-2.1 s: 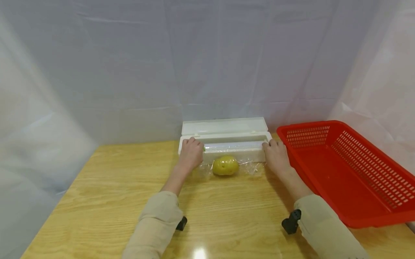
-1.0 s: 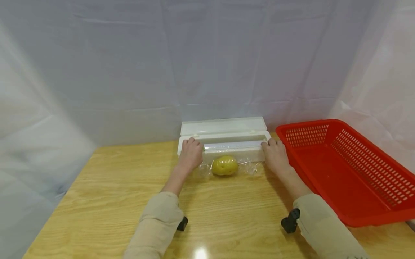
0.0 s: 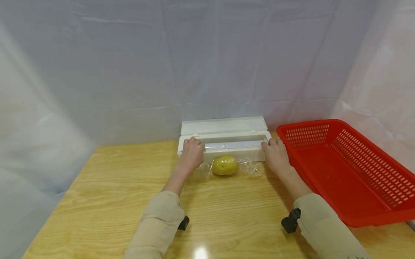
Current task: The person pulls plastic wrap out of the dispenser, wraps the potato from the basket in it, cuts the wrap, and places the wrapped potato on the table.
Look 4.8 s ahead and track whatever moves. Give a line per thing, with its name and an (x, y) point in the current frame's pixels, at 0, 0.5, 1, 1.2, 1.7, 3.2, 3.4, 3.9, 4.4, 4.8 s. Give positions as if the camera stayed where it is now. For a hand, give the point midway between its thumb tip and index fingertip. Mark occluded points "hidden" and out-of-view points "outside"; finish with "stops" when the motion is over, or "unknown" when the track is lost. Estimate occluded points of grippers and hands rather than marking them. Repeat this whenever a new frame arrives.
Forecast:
green slide cutter: (205, 150) (206, 150) (206, 150) (207, 150) (207, 150) (213, 150) (215, 150) (216, 150) (224, 149) (225, 149)
left hand: (195, 150) (195, 150) (196, 150) (197, 150) (198, 150) (203, 150) (205, 150) (208, 150) (214, 149) (215, 149)

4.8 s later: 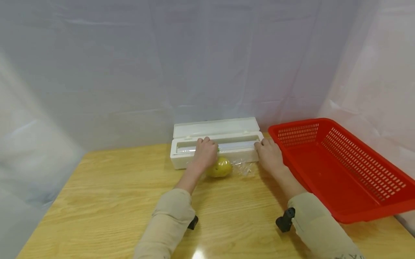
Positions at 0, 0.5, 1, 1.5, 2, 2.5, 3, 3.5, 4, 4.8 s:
green slide cutter: (219, 150) (220, 151) (218, 151) (217, 151) (218, 151) (221, 151) (224, 151) (226, 150) (231, 150) (235, 150)
left hand: (209, 151) (210, 151) (207, 152) (206, 152) (207, 153) (210, 151) (213, 150) (216, 150) (219, 150) (223, 150)

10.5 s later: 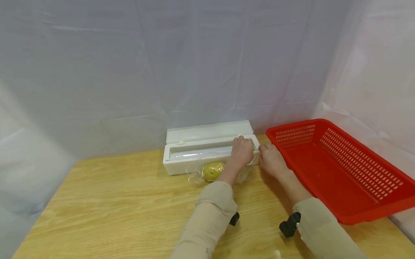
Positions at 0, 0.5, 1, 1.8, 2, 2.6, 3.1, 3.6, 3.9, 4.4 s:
clear plastic wrap sheet: (220, 168) (221, 168) (221, 168) (224, 168) (224, 168) (224, 168) (233, 174) (233, 174) (233, 174) (217, 172)
left hand: (243, 152) (244, 152) (246, 150) (249, 150) (249, 150) (248, 150) (239, 147) (218, 154) (204, 166) (207, 173)
right hand: (254, 151) (254, 151) (253, 152) (255, 153) (254, 153) (254, 154) (253, 149) (242, 149) (230, 160) (217, 172)

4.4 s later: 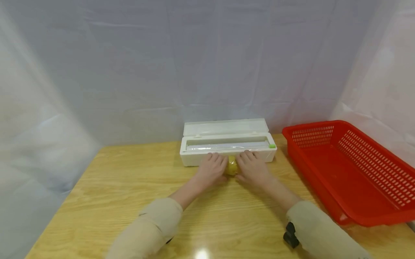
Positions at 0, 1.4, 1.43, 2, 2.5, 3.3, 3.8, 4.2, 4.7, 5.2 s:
yellow potato: (231, 166) (233, 171) (233, 171) (232, 185) (229, 189) (229, 185) (228, 184) (229, 186) (225, 186) (227, 183)
clear plastic wrap sheet: (232, 165) (233, 169) (233, 170) (232, 182) (229, 186) (229, 183) (228, 183) (229, 184) (225, 184) (227, 181)
left hand: (221, 166) (222, 169) (222, 169) (221, 186) (218, 188) (220, 184) (219, 184) (218, 187) (216, 187) (216, 183)
right hand: (230, 166) (227, 168) (227, 169) (226, 184) (225, 187) (226, 183) (224, 184) (223, 183) (223, 183) (226, 181)

